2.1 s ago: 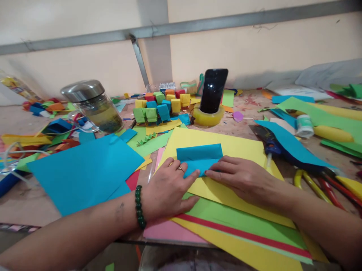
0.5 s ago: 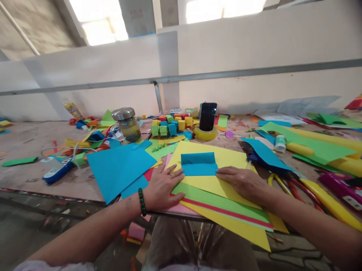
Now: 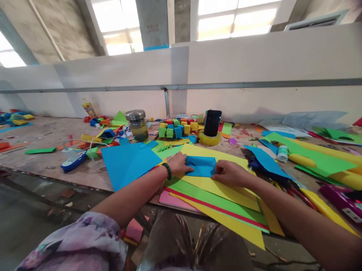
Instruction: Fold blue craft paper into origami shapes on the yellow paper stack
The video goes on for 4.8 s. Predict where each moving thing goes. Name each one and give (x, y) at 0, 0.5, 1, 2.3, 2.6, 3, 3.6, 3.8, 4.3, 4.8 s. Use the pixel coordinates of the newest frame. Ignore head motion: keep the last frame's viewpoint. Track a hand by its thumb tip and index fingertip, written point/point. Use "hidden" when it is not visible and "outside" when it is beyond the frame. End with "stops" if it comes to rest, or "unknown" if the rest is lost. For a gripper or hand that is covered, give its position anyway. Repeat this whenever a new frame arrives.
small folded blue paper: (200, 166) (208, 161) (209, 155) (194, 169) (195, 171) (196, 172) (197, 170) (197, 170) (196, 170) (194, 173)
left hand: (193, 169)/(186, 163) (198, 160)/(197, 156) (191, 146)/(196, 150) (198, 157)/(207, 161) (196, 156)/(209, 161) (198, 156)/(209, 166) (200, 158)/(201, 163) (197, 155)/(193, 158) (194, 155)/(191, 159) (192, 150)/(190, 158)
right hand: (212, 174)/(218, 174) (213, 161)/(211, 160) (219, 160)/(218, 157) (194, 153)/(197, 157) (195, 152)/(199, 156) (195, 153)/(201, 158) (199, 155)/(202, 159) (199, 155)/(203, 159) (202, 154)/(204, 159) (195, 155)/(198, 162)

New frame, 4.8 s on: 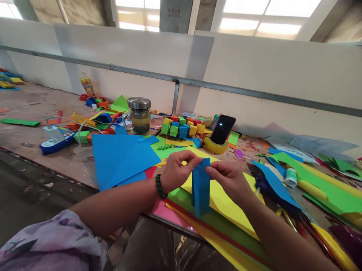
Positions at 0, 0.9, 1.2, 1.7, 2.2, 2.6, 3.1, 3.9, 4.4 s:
small folded blue paper: (201, 187) (207, 182) (200, 170) (207, 180) (210, 185) (210, 186) (208, 185) (205, 183) (204, 183)
left hand: (204, 159)/(198, 167) (202, 157)/(184, 163) (195, 148)/(182, 158) (197, 171)/(188, 171) (203, 188)/(209, 186) (204, 196)/(210, 191) (201, 208)/(213, 195) (190, 207)/(193, 190) (195, 209)/(197, 192)
right hand: (206, 167)/(206, 174) (206, 178)/(210, 180) (214, 175)/(215, 178) (221, 184)/(224, 184) (220, 189)/(222, 185) (221, 188)/(215, 182) (219, 210)/(213, 194) (208, 201)/(205, 193) (209, 180)/(211, 183)

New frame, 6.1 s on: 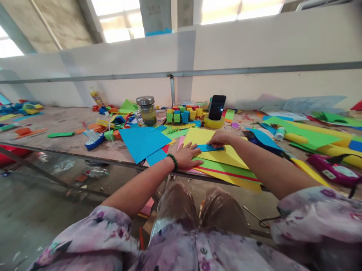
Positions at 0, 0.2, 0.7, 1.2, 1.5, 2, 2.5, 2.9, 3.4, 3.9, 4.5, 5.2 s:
small folded blue paper: (207, 148) (208, 149) (214, 154) (212, 154) (211, 155) (211, 154) (213, 155) (215, 144) (216, 144) (214, 150) (211, 153) (215, 153)
left hand: (203, 164)/(201, 154) (203, 163)/(201, 154) (210, 153)/(204, 151) (230, 180)/(219, 163) (230, 182)/(220, 166) (228, 183)/(220, 166) (220, 164)/(216, 151) (218, 139)/(212, 145) (222, 138)/(213, 145) (221, 138)/(212, 145) (215, 144)/(211, 147) (215, 154)/(220, 149)
right hand: (205, 146)/(211, 144) (212, 146)/(219, 144) (216, 158)/(228, 159) (222, 155)/(223, 153) (216, 159)/(220, 155) (212, 144)/(219, 142) (213, 151)/(217, 147) (223, 131)/(220, 135) (224, 133)/(221, 134) (221, 135)/(219, 137) (216, 141)/(221, 144) (218, 147)/(223, 146)

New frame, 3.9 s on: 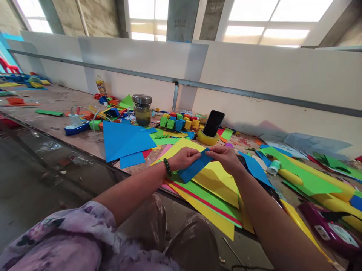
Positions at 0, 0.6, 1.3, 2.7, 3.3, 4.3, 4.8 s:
small folded blue paper: (195, 166) (192, 169) (197, 170) (198, 169) (193, 170) (191, 170) (207, 152)
left hand: (204, 155)/(193, 161) (198, 160)/(194, 163) (196, 172)/(204, 167) (196, 171)/(204, 156) (189, 183)/(190, 167) (183, 178)/(181, 170) (205, 147)/(198, 138)
right hand: (206, 152)/(204, 154) (200, 157)/(206, 162) (202, 164)/(208, 165) (203, 164)/(213, 165) (199, 165)/(209, 165) (198, 169)/(200, 161) (205, 150)/(212, 155)

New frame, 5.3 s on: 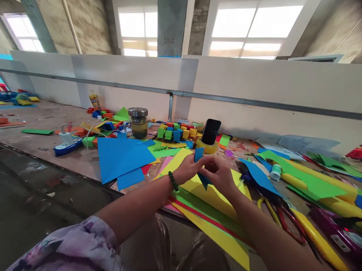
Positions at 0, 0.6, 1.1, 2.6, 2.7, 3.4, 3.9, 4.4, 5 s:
small folded blue paper: (202, 167) (198, 170) (200, 172) (197, 180) (196, 180) (199, 179) (193, 175) stops
left hand: (211, 156)/(208, 162) (215, 174)/(208, 149) (205, 156)/(207, 157) (204, 161)/(197, 168) (204, 161)/(198, 168) (212, 226)/(205, 200) (219, 207)/(205, 193) (215, 214)/(207, 192) (213, 216)/(206, 192)
right hand: (198, 167)/(203, 165) (206, 161)/(211, 156) (211, 158)/(212, 154) (207, 161)/(209, 166) (207, 161)/(209, 166) (203, 172)/(205, 176) (203, 173)/(206, 176) (206, 180)/(209, 180) (212, 177)/(215, 177)

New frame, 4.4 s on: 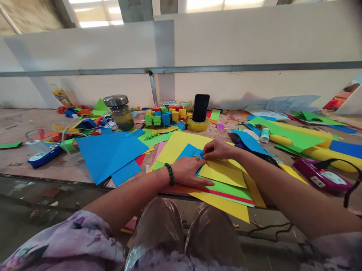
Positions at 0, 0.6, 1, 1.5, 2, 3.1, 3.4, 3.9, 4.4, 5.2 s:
small folded blue paper: (190, 156) (191, 156) (191, 155) (190, 156) (190, 157) (196, 144) (191, 155) (194, 154) (193, 151) (195, 150)
left hand: (215, 186)/(205, 168) (213, 188)/(205, 169) (214, 189)/(205, 168) (216, 193)/(206, 166) (210, 195)/(205, 169) (181, 144)/(189, 141) (189, 154)/(194, 156) (197, 153)/(198, 158) (196, 154)/(195, 157) (190, 153)/(187, 144)
right hand: (202, 157)/(205, 157) (208, 154)/(211, 153) (205, 155)/(211, 154) (203, 155)/(212, 154) (197, 155)/(202, 152) (208, 134)/(209, 135) (204, 138)/(200, 138) (198, 140)/(199, 143) (206, 134)/(203, 139) (201, 147)/(205, 142)

